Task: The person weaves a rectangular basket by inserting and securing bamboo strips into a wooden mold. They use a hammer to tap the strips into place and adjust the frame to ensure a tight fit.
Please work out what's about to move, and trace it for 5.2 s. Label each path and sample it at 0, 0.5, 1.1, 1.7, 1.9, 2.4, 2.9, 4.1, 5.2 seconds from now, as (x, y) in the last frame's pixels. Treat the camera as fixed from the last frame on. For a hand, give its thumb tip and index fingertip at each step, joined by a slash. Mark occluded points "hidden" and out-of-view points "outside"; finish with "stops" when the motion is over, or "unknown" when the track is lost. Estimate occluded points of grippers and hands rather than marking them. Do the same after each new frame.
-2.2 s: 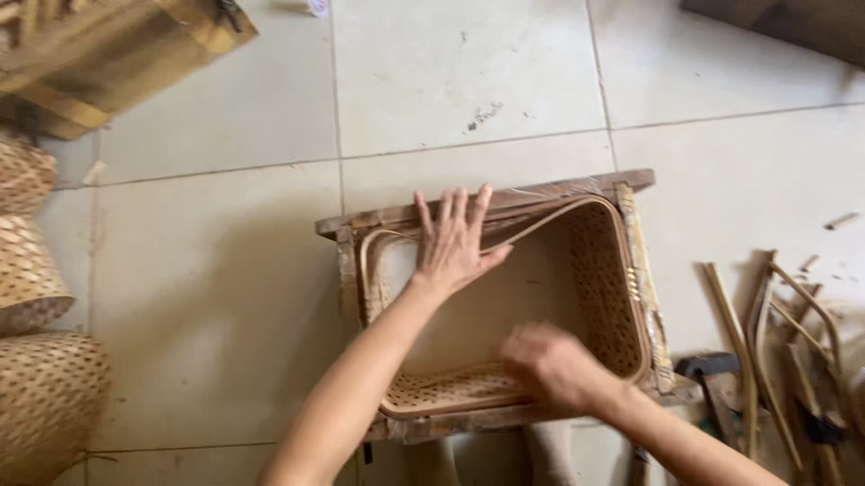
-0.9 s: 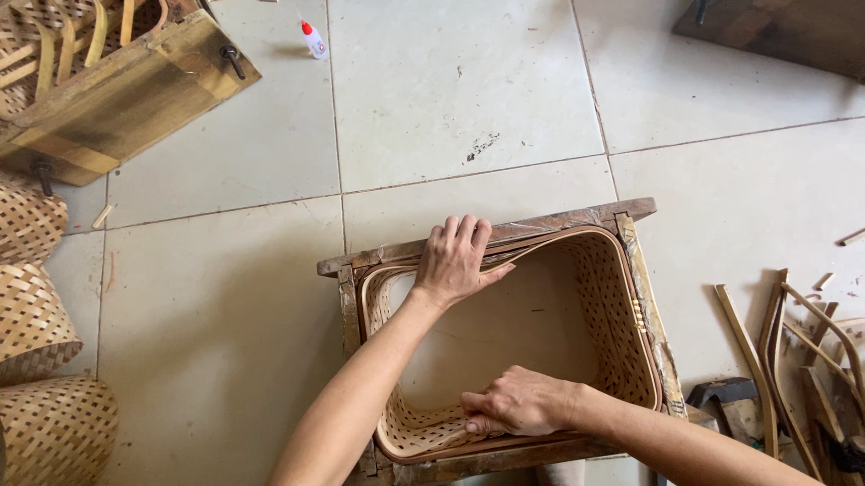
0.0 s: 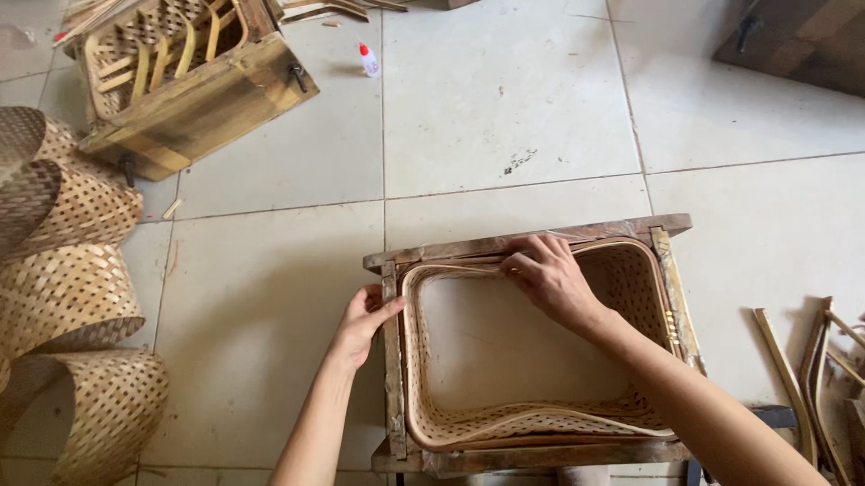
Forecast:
wooden mold with woven basket: (538, 344) (545, 349) (535, 349) (515, 341) (523, 336) (540, 338) (534, 339) (528, 336) (518, 329)
left hand: (402, 302)/(390, 289) (412, 297)/(393, 292) (404, 302)/(369, 277) (550, 407)/(544, 403) (569, 448)/(551, 398) (564, 457)/(562, 402) (557, 430)/(558, 400) (536, 338)/(529, 340) (536, 252)/(509, 219)
right hand: (505, 274)/(503, 264) (512, 277)/(511, 268) (515, 287)/(511, 276) (669, 408)/(675, 402) (629, 387)/(620, 383) (397, 342)/(421, 342) (408, 341)/(427, 339) (399, 347)/(411, 343) (412, 342)/(401, 331)

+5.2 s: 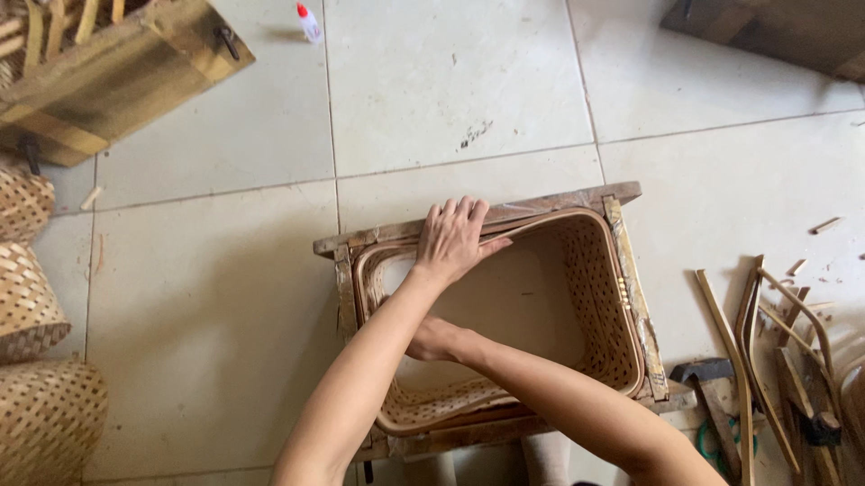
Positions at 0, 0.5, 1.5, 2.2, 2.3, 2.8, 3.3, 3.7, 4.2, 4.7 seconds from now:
wooden mold with woven basket: (493, 321) (475, 345) (458, 306) (494, 356) (492, 350) (494, 332) (483, 354) stops
long pale bamboo strip: (730, 348) (730, 348) (765, 402) (606, 369) (583, 365) (460, 339) (529, 313) (551, 335) stops
left hand: (509, 241)/(480, 207) (504, 436)/(514, 393) (474, 438)/(491, 422) (385, 264)/(408, 272) (371, 259)/(395, 265) (367, 257)/(387, 267) (520, 340)/(511, 305) (574, 356)/(578, 340) stops
right hand: (383, 341)/(371, 330) (647, 428)/(647, 383) outside unknown

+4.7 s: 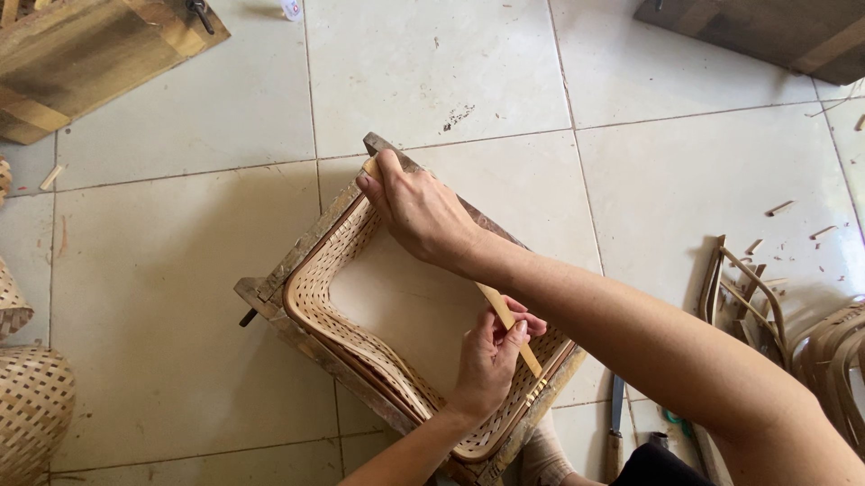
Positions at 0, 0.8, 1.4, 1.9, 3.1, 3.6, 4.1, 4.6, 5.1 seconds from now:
wooden mold with woven basket: (426, 311) (426, 311) (426, 311) (426, 311) (426, 311) (419, 313) (439, 331) stops
long pale bamboo strip: (489, 294) (488, 283) (457, 308) (452, 307) (470, 295) stops
long bent bamboo strip: (711, 281) (711, 281) (711, 281) (711, 281) (723, 344) (691, 321) (761, 319) (419, 403) (437, 375)
left hand: (522, 322)/(527, 315) (522, 321)/(529, 314) (513, 319)/(511, 316) (514, 318)/(510, 318) (520, 398)/(514, 383) (484, 449)/(486, 417) (519, 399)/(520, 371) (503, 380)/(508, 376) (501, 370)/(506, 372)
right hand: (361, 176)/(386, 185) (366, 176)/(389, 185) (397, 228)/(399, 206) (408, 234)/(407, 218) (701, 289)/(706, 287) (677, 277)/(687, 276) (686, 203)/(687, 197) (347, 238)/(370, 236) (359, 247)/(379, 244)

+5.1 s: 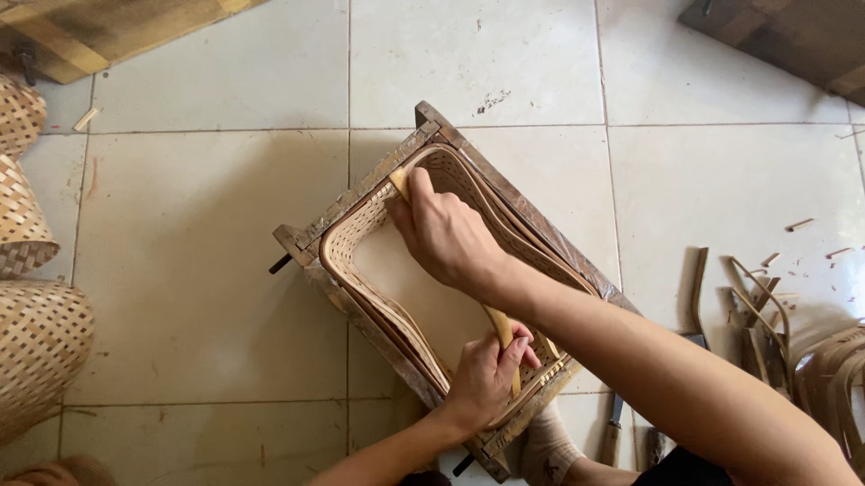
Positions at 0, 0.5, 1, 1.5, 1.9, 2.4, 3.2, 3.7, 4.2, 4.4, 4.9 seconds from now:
wooden mold with woven basket: (459, 290) (459, 290) (459, 290) (477, 296) (453, 282) (472, 286) (474, 288) (477, 293) stops
long bent bamboo strip: (493, 311) (477, 289) (486, 298) (473, 270) stops
hammer with wooden handle: (692, 346) (692, 346) (692, 346) (692, 346) (692, 346) (712, 425) (859, 402) (828, 431) (758, 448) (728, 418) (537, 258)
left hand: (522, 337)/(525, 341) (506, 310)/(514, 314) (504, 301)/(507, 301) (393, 381)/(428, 322) (378, 371)/(408, 319) (463, 385)/(448, 331) (502, 379)/(483, 333) (503, 383)/(487, 336) (503, 386)/(491, 339) (503, 389)/(488, 342) (512, 394)/(496, 346)
right hand: (401, 202)/(418, 203) (415, 226)/(411, 213) (403, 229)/(405, 216) (581, 395)/(578, 385) (555, 374)/(549, 361) (658, 388)/(687, 376) (616, 333)/(568, 307) (643, 357)/(579, 323) (663, 392)/(636, 357) (653, 365)/(645, 338) (532, 216)/(508, 173)

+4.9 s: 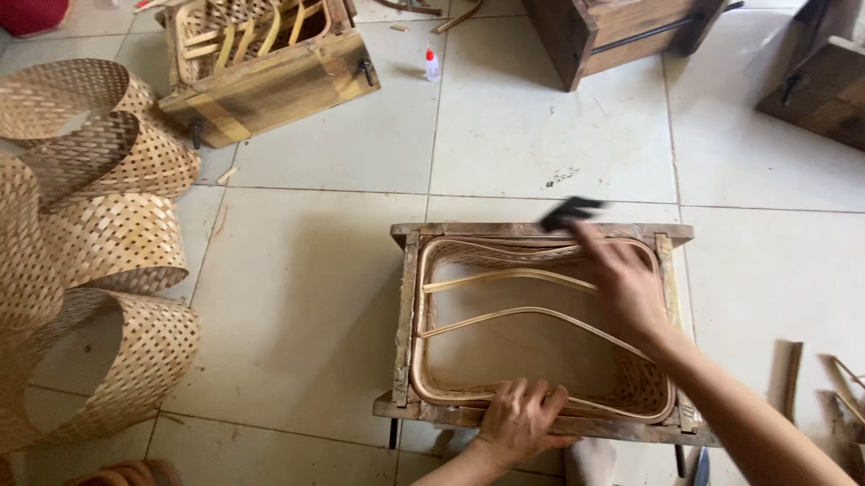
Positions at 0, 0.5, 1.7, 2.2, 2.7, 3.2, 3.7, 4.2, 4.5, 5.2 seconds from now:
wooden mold with woven basket: (543, 331) (541, 318) (514, 326) (526, 323) (519, 328) (536, 333) (539, 326) (507, 324) (506, 319) (516, 321)
hammer with wooden handle: (608, 263) (506, 367) (746, 403) (822, 410) (805, 420) (724, 414) (503, 400) (761, 323) (766, 362) (766, 362)
dark bamboo strip: (792, 382) (792, 382) (792, 382) (792, 382) (792, 382) (792, 382) (792, 382) (792, 382) (792, 382) (718, 336)
left hand: (573, 442)/(557, 390) (577, 433)/(561, 389) (552, 430)/(537, 377) (558, 429)/(539, 374) (559, 429)/(537, 377) (565, 439)/(545, 388) (557, 417)/(548, 391) (558, 431)/(553, 381) (555, 429)/(548, 381) (565, 431)/(557, 382)
right hand: (595, 262)/(573, 223) (482, 358)/(424, 346) (714, 417)/(744, 389) (752, 384)/(759, 359) (692, 401)/(630, 371) (683, 406)/(624, 368) (510, 410)/(487, 353) (716, 348)/(736, 310) (703, 364)/(723, 347) (748, 247)/(701, 242)

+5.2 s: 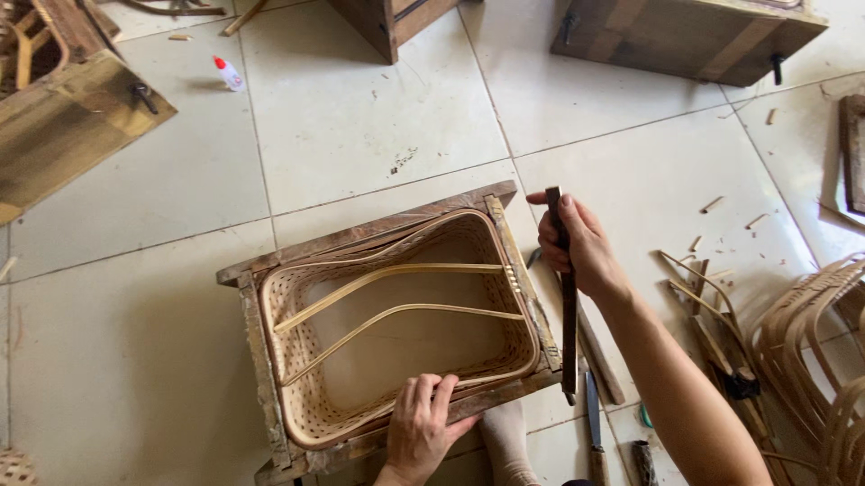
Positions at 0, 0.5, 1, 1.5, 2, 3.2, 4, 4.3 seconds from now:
dark bamboo strip: (566, 290) (480, 311) (221, 102) stops
short brown bamboo strip: (703, 331) (703, 331) (696, 307) (552, 307) (486, 311) (487, 309) (477, 310) (477, 292)
left hand: (472, 418)/(452, 376) (460, 379)/(463, 377) (415, 317)/(400, 291) (475, 426)/(457, 387) (480, 425)/(460, 386) (401, 238)/(394, 237) (457, 432)/(432, 392) (449, 435)/(428, 384)
right hand: (572, 196)/(537, 200) (526, 235)/(492, 225) (682, 284)/(690, 273) (543, 197)/(527, 204) (462, 220)/(461, 230) (453, 243)/(457, 243) (437, 255)/(444, 237) (545, 263)/(543, 245)

